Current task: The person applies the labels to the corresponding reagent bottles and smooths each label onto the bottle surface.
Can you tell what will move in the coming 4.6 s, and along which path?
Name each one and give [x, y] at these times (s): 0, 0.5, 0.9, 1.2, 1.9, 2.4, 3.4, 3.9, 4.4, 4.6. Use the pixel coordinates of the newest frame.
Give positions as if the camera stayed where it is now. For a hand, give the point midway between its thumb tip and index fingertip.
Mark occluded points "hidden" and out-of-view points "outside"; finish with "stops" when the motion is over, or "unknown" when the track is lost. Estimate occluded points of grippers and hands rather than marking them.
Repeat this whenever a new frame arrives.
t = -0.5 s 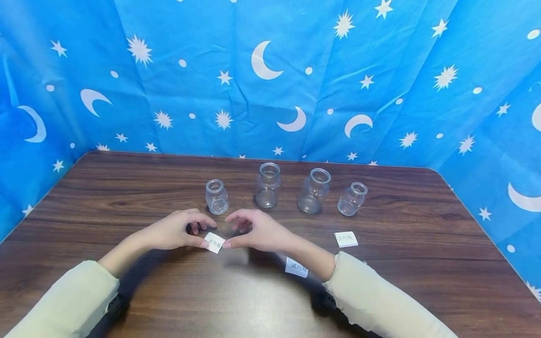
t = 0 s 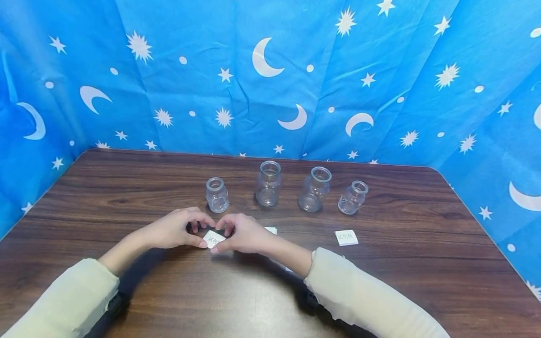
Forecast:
white label with handwriting: [214, 240] [213, 240] [213, 240] [213, 241] [213, 240] [213, 238] [222, 215] [223, 215] [217, 211] [220, 212]
left hand: [215, 236] [215, 237] [213, 239] [212, 240] [212, 238] [212, 235] [217, 212] [218, 211] [212, 206] [213, 208]
right hand: [218, 241] [219, 243] [220, 245] [221, 245] [223, 241] [225, 239] [234, 212] [236, 213] [238, 209] [234, 213]

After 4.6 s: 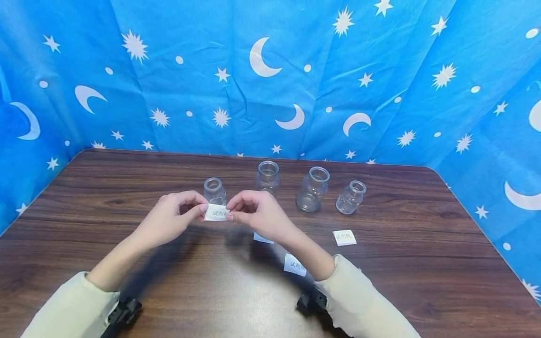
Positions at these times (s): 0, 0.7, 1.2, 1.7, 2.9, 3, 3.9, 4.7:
white label with handwriting: [217, 213] [220, 221] [224, 221] [236, 224] [236, 216] [233, 216] [226, 215] [221, 212]
white label backing paper: hidden hidden [218, 222] [209, 230] [203, 245] stops
left hand: [211, 209] [222, 217] [221, 217] [204, 225] [217, 216] [223, 216] [229, 215] [219, 211]
right hand: [232, 214] [228, 219] [231, 218] [247, 219] [248, 212] [246, 212] [237, 212] [235, 211]

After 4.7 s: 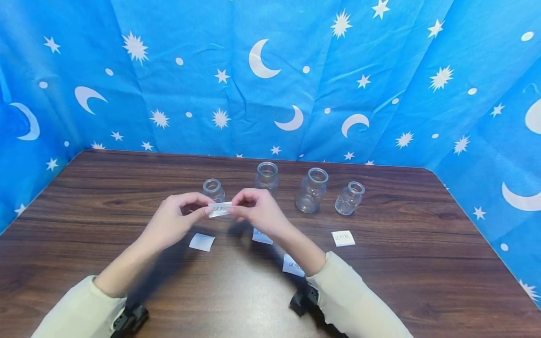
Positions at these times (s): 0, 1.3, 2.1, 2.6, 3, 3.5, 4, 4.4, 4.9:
left hand: [217, 209] [207, 201] [210, 202] [213, 198] [213, 198] [215, 198] stops
right hand: [234, 209] [226, 207] [226, 199] stops

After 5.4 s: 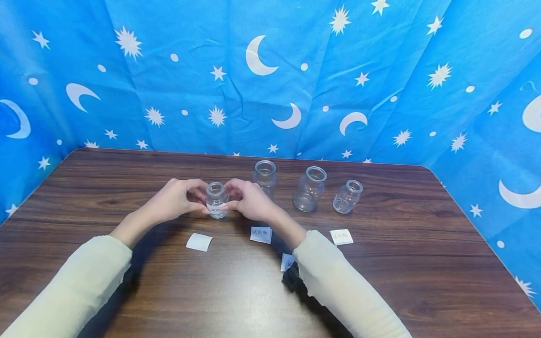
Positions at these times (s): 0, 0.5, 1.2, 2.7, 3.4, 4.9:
left hand: [215, 200] [217, 201] [215, 203] [230, 223] [261, 234] [262, 232]
right hand: [226, 199] [226, 199] [227, 201] [273, 230] [272, 233] [276, 234]

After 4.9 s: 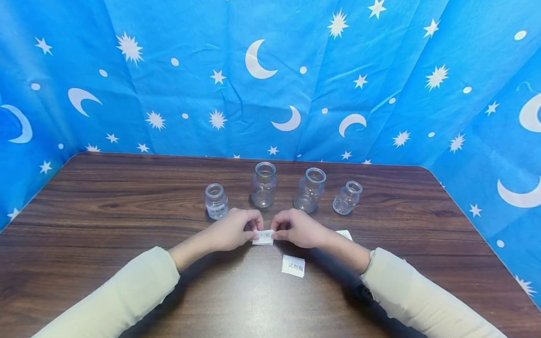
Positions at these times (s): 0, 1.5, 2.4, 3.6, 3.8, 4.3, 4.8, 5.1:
white label with handwriting: [263, 238] [265, 220] [269, 222] [241, 217] [241, 218] [248, 214] [259, 217] [263, 218]
white label backing paper: hidden hidden [271, 224] [263, 228] [264, 231] stops
left hand: [263, 233] [260, 214] [271, 221] [240, 218] [240, 219] [248, 217] [263, 219] [265, 220]
right hand: [276, 236] [282, 220] [277, 220] [278, 227] [278, 226] [274, 215] [267, 219] [268, 219]

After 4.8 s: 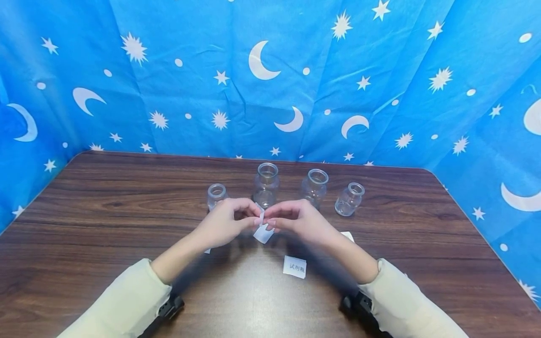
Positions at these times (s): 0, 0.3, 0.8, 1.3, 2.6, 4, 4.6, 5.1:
white label with handwriting: [261, 218] [265, 218] [265, 218] [266, 207] [266, 202] [268, 207] [265, 212] [265, 213]
large glass bottle: [266, 185] [266, 185] [266, 185] [266, 185] [266, 185] [269, 192] [268, 196] [269, 197]
left hand: [265, 220] [267, 221] [264, 219] [261, 209] [262, 203] [263, 206] [262, 198] [264, 198]
right hand: [269, 219] [270, 220] [273, 221] [277, 207] [279, 204] [280, 206] [279, 199] [279, 201]

